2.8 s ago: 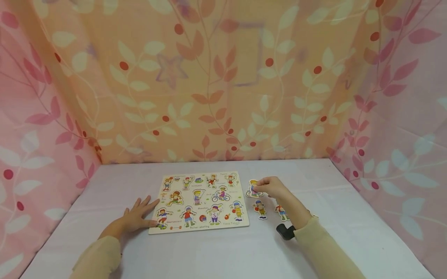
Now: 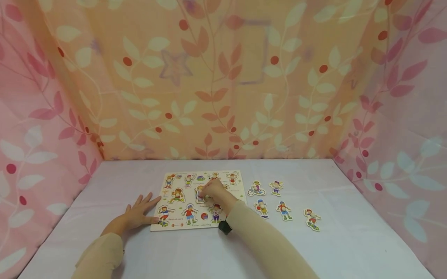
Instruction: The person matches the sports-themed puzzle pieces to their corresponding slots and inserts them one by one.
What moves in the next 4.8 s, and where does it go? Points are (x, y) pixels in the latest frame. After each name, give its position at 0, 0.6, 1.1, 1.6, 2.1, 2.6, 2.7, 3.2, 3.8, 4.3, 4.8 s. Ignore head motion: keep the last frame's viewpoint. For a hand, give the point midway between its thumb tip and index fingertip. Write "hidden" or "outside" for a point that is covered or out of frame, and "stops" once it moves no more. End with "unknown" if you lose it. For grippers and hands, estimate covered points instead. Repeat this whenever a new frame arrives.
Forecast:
cyclist puzzle piece: (256, 189) (256, 189) (256, 189) (256, 189) (256, 189) (256, 189) (256, 189) (258, 190) (258, 190) (257, 190) (245, 192)
right hand: (199, 194) (197, 197) (208, 191) (223, 187) (239, 182) (252, 186) (253, 187) (254, 191) (254, 192) (254, 191) (242, 193)

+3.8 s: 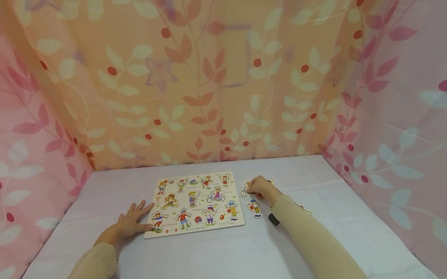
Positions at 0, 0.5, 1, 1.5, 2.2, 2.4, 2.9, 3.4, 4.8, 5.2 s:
cyclist puzzle piece: (249, 189) (248, 189) (236, 192) (229, 193) (219, 195) stops
right hand: (247, 192) (246, 191) (235, 194) (227, 195) (219, 198) (218, 197) (213, 197) (214, 198) (252, 187) (265, 189)

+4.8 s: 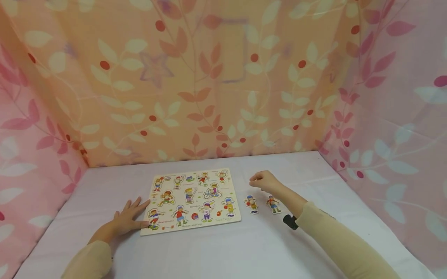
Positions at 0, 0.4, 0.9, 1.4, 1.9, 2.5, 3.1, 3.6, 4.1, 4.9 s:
skateboarder puzzle piece: (300, 211) (300, 211) (300, 211) (300, 211) (300, 211) (300, 212) (293, 206) (269, 202) (243, 198) (224, 200)
right hand: (249, 184) (262, 185) (277, 187) (292, 199) (300, 209) (301, 211) (294, 206) (269, 201) (243, 197) (224, 198)

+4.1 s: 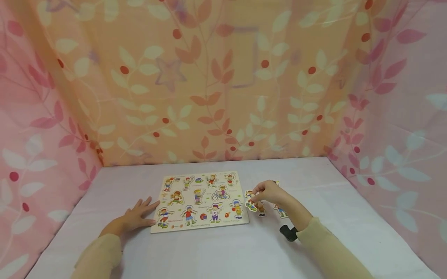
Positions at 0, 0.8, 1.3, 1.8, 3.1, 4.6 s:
skateboarder puzzle piece: (251, 200) (232, 201) (221, 203) (211, 205) (183, 217) (164, 217)
right hand: (251, 200) (232, 200) (220, 202) (210, 203) (181, 214) (168, 213)

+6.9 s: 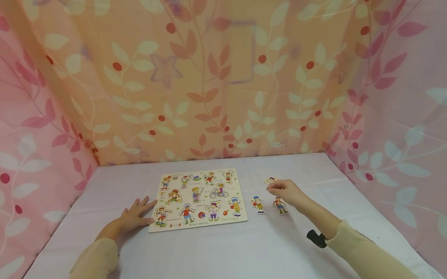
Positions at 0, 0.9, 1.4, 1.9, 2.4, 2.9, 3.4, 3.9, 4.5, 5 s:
roller skater puzzle piece in red and blue: (280, 206) (279, 205) (280, 205) (281, 202) (268, 201) (256, 202) (248, 203) (239, 204) (229, 205) (216, 206)
right hand: (267, 192) (278, 207) (279, 207) (279, 204) (266, 204) (254, 204) (245, 205) (237, 206) (224, 206) (213, 208)

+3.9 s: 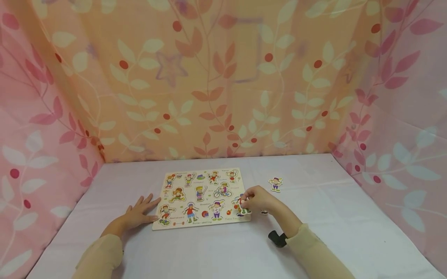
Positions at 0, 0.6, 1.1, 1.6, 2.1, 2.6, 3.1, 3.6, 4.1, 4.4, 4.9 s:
roller skater puzzle piece in red and blue: (242, 204) (232, 204) (219, 205) (208, 207) (200, 210) (192, 212) stops
right hand: (241, 206) (227, 206) (216, 208) (204, 210) (195, 212) (189, 214) (188, 214) (204, 205) (226, 198) (240, 191) (262, 184)

